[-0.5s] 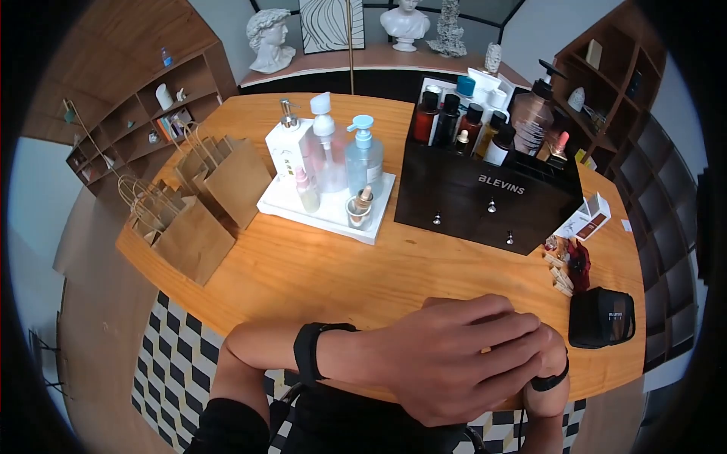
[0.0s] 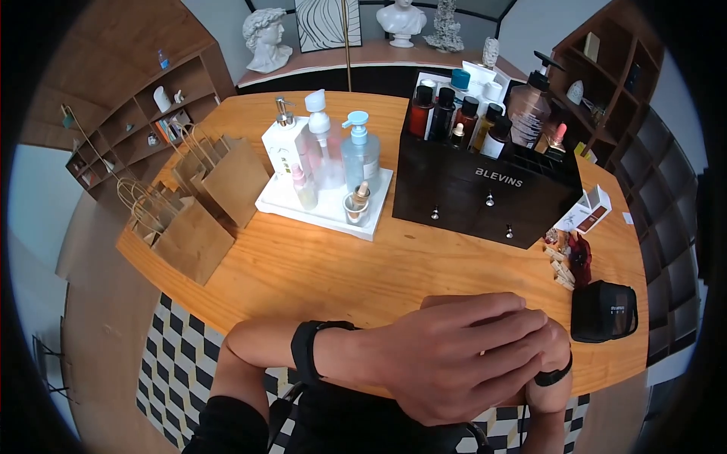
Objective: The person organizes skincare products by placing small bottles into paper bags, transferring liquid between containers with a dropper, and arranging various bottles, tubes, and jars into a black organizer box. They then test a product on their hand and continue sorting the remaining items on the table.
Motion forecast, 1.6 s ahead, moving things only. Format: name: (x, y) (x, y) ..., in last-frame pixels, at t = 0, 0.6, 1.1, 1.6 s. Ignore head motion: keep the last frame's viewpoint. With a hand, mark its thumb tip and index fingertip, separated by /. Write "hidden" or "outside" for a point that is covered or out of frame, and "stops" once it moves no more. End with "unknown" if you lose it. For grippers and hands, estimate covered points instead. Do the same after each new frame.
left hand: (498, 401)/(534, 345) (495, 453)/(552, 386) (463, 426)/(483, 411) (465, 424)/(479, 411)
right hand: (493, 380)/(477, 357) (461, 358)/(455, 331) (468, 152)/(459, 137) (462, 125)/(460, 117)

